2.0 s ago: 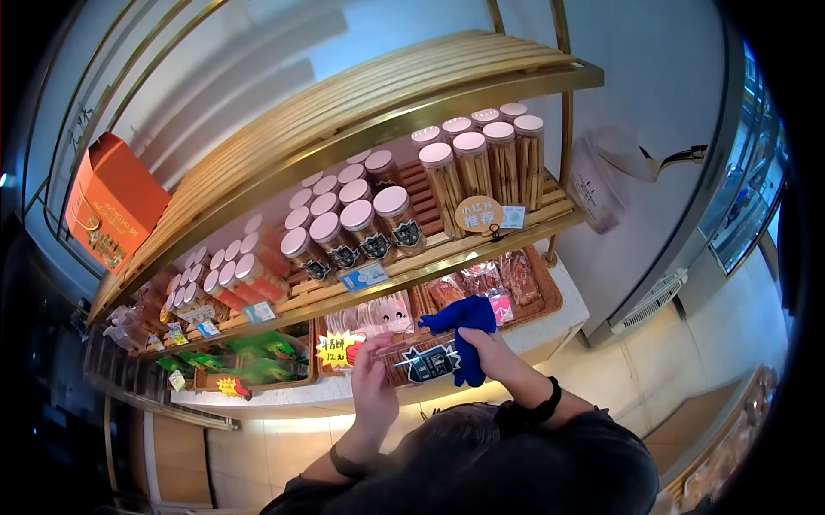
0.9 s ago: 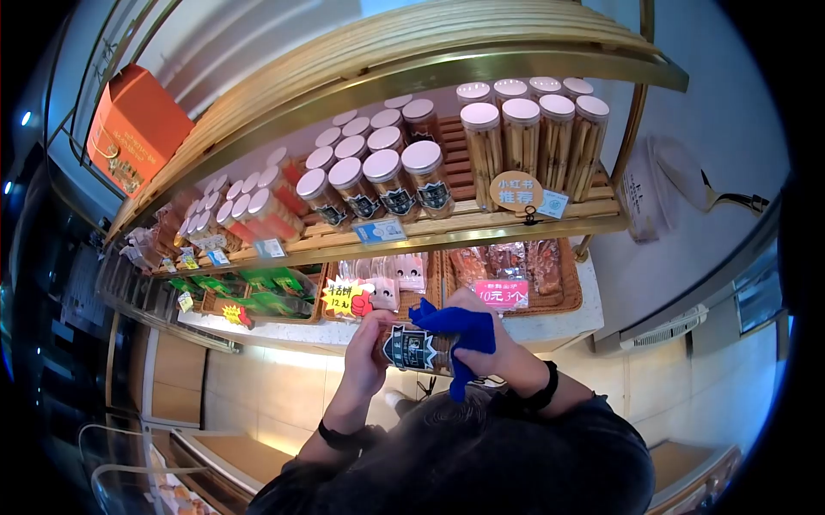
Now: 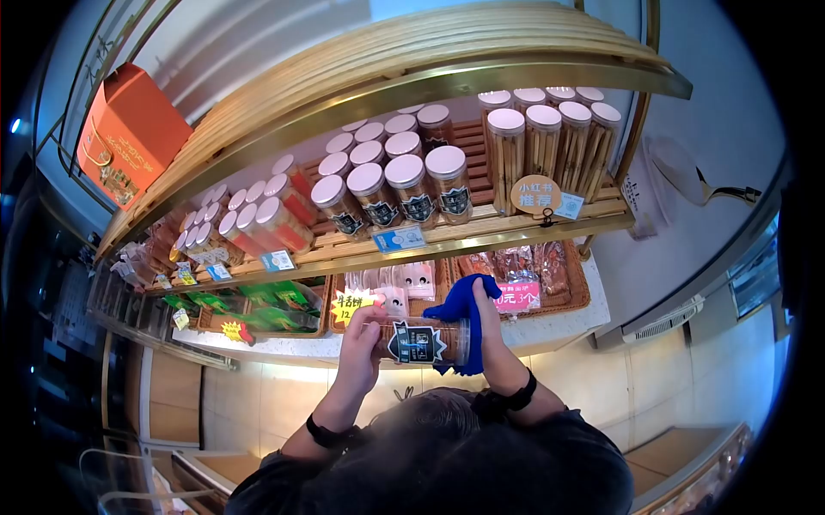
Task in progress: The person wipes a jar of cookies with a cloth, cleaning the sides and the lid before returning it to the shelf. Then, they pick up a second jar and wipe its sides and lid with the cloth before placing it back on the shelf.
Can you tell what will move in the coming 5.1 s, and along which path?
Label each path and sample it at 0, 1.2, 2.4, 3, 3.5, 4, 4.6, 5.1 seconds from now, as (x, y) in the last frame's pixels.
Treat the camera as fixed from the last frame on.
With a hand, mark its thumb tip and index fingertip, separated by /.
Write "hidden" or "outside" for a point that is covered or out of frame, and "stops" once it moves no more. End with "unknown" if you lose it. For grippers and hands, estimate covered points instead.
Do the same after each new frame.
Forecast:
blue cloth: (467, 315) (476, 308) (498, 318) (464, 331) (419, 311) (506, 340) (483, 343) (505, 303)
clear cookie jar with black label: (420, 342) (452, 348) (485, 370) (416, 333) (381, 330) (454, 347) (468, 336) (445, 313)
left hand: (375, 321)/(382, 309) (462, 367)/(450, 327) (470, 408)/(478, 346) (453, 356)/(407, 298) (374, 338)/(354, 306) (440, 372)/(425, 330) (479, 334)/(468, 306) (426, 328)/(415, 272)
right hand: (476, 275)/(454, 287) (467, 303)/(472, 290) (488, 287)/(470, 306) (473, 294)/(424, 305) (409, 345)/(412, 287) (489, 347)/(458, 312) (485, 358)/(482, 303) (482, 313)/(477, 274)

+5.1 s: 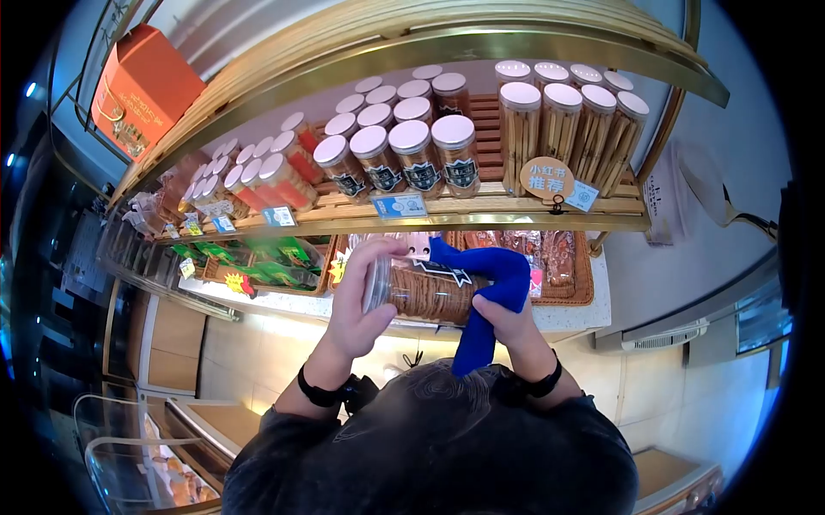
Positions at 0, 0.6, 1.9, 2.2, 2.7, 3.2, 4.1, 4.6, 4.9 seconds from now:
blue cloth: (492, 290) (500, 296) (481, 257) (479, 287) (515, 290) (547, 268) (479, 278) (466, 282) (470, 286)
clear cookie jar with black label: (420, 291) (440, 313) (427, 283) (421, 279) (489, 237) (493, 143) (437, 97) (445, 98) (456, 108)
left hand: (397, 304)/(395, 243) (429, 330)/(412, 290) (431, 320)/(390, 289) (424, 302)/(393, 261) (473, 246)/(458, 180) (483, 191)/(486, 99) (417, 98)/(427, 74) (434, 91)/(442, 83) (450, 95)/(462, 86)
right hand: (466, 296)/(467, 254) (498, 260)/(480, 263) (465, 248)/(467, 236) (482, 243)/(475, 258) (553, 239)/(510, 221) (576, 218)/(539, 211) (499, 232)/(479, 234) (487, 243)/(471, 247) (491, 248)/(476, 250)

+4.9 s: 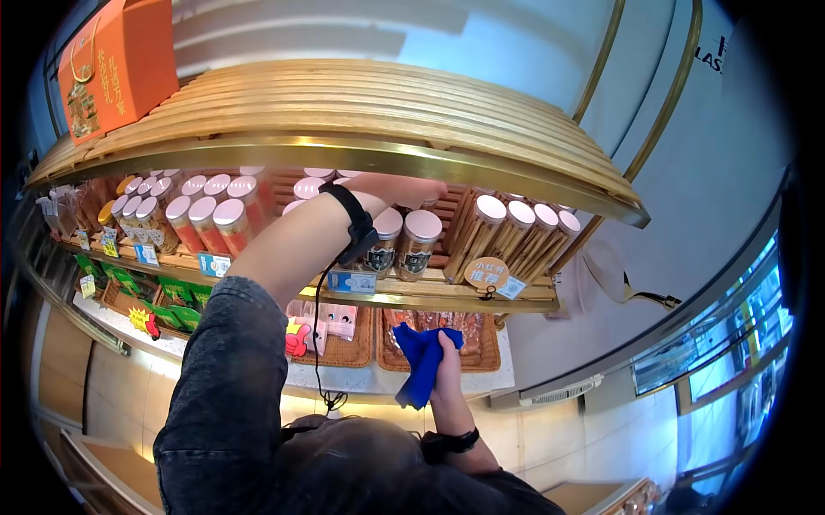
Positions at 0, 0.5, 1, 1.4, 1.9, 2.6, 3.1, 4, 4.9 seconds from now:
blue cloth: (421, 359) (420, 356) (421, 356) (423, 357) (436, 360) (472, 323) (453, 367) (470, 397) (435, 369)
clear cookie jar with black label: hidden hidden hidden hidden (381, 197) (322, 307) (393, 376) (404, 394) (370, 403)
left hand: (427, 191)/(437, 184) (425, 193)/(433, 186) (400, 190)/(409, 182) (414, 191)/(418, 183) (398, 179)/(403, 175) (276, 297)/(304, 271) (363, 366)/(395, 348) (384, 416)/(345, 386) (351, 433)/(306, 388)
right hand: (442, 329)/(427, 330) (441, 325)/(425, 327) (446, 328)/(427, 330) (449, 325)/(430, 326) (482, 331)/(444, 327) (534, 307)/(474, 274) (444, 390)/(452, 364) (449, 397)/(461, 372) (494, 371)/(413, 326)

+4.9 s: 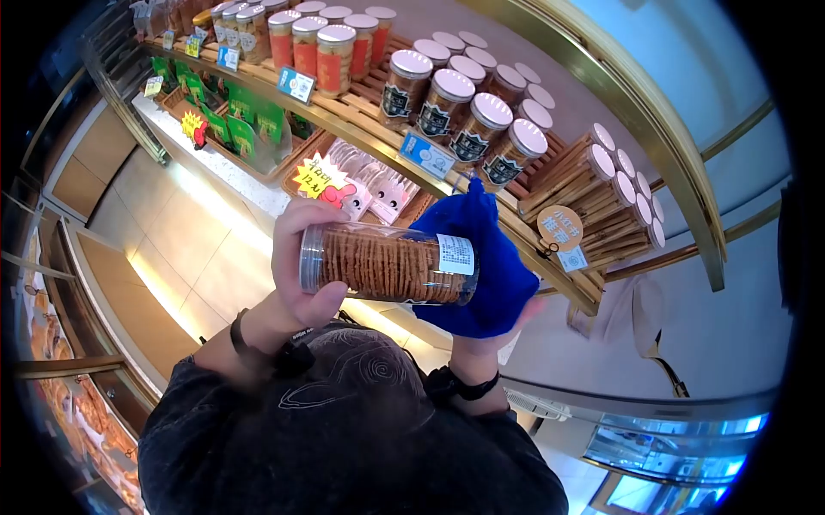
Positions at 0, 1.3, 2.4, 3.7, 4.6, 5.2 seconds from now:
blue cloth: (487, 264) (321, 208) (294, 234) (314, 286) (253, 292) (250, 343)
clear cookie jar with black label: (387, 264) (237, 221) (237, 218) (235, 269) (215, 302) (203, 303)
left hand: (343, 286)/(325, 206) (217, 251)/(208, 190) (208, 230)/(237, 180) (205, 248)/(238, 220) (216, 237)/(272, 251) (208, 245)/(275, 246)
right hand: (552, 306)/(489, 202) (312, 215)/(331, 172) (296, 246)/(318, 206) (315, 242)/(300, 253) (260, 320)/(235, 280) (246, 409)/(221, 376)

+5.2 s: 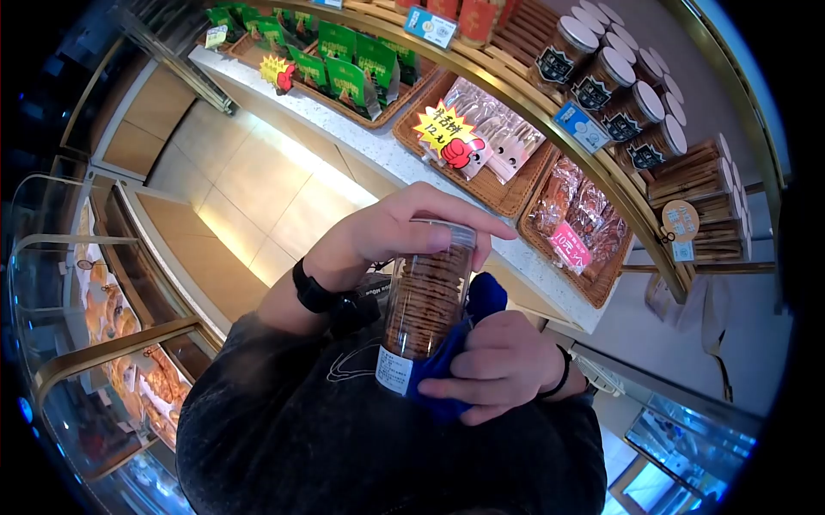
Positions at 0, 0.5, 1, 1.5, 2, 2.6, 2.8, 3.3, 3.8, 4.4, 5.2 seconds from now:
blue cloth: (462, 341) (447, 348) (443, 351) (489, 316) (532, 220) (502, 214) (482, 194) (496, 220) (521, 262) (515, 275) (539, 251)
clear cookie jar with black label: (424, 306) (410, 304) (402, 291) (434, 254) (436, 229) (449, 285) (457, 276) (429, 268) (433, 222) (433, 220) (458, 227)
left hand: (455, 237)/(512, 233) (427, 228)/(502, 200) (397, 185)/(467, 214) (414, 163)/(456, 168) (405, 141)/(442, 155) (471, 222)/(485, 210) (464, 206)/(481, 191) (429, 180)/(460, 179) (398, 136)/(443, 140) (378, 149)/(414, 154) (405, 169)/(424, 165)
right hand: (455, 415)/(426, 384) (445, 400)/(410, 385) (450, 420)/(416, 387) (502, 338)/(480, 303) (580, 208)/(556, 175) (536, 199)/(512, 183) (526, 193)/(501, 176) (527, 212)/(508, 191) (513, 274)/(515, 237) (501, 297)/(498, 268) (485, 296)/(515, 233)

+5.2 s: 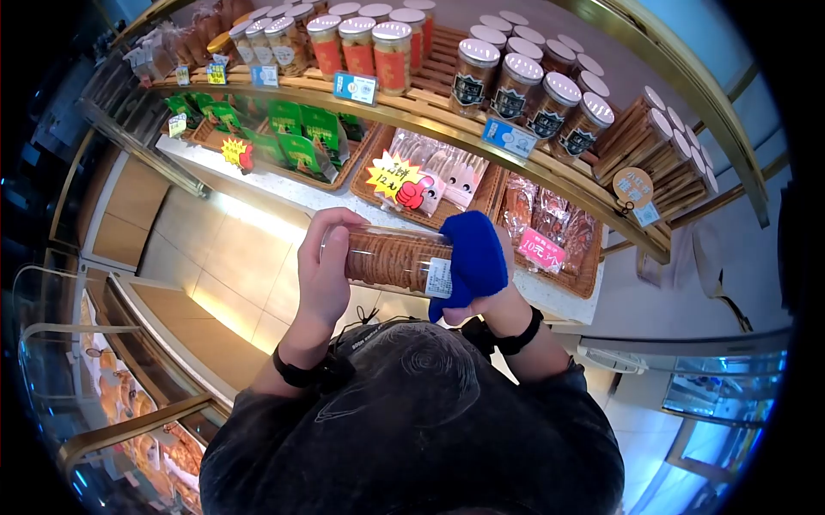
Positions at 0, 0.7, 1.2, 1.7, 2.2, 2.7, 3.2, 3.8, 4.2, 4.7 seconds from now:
blue cloth: (472, 263) (491, 247) (476, 262) (491, 252) (473, 265) (430, 252) (399, 305) (405, 276) (393, 294) (392, 264)
clear cookie jar with black label: (397, 261) (409, 247) (425, 281) (419, 267) (407, 255) (375, 218) (397, 230) (408, 232) (397, 234) (374, 270)
left hand: (341, 225)/(357, 218) (370, 248)/(371, 196) (405, 302)/(391, 254) (385, 291)/(361, 230) (390, 231)/(386, 201) (338, 217)/(386, 191) (352, 194)/(418, 197) (365, 207)/(414, 210) (356, 213)/(413, 213) (347, 226)/(394, 219)
right hand: (434, 313)/(446, 253) (472, 269)/(473, 219) (472, 241)/(446, 213) (504, 313)/(468, 215) (438, 309)/(456, 262) (406, 300)/(410, 263) (425, 364)/(390, 338) (427, 337)/(400, 302) (416, 358)/(386, 321) (406, 332)/(375, 273)

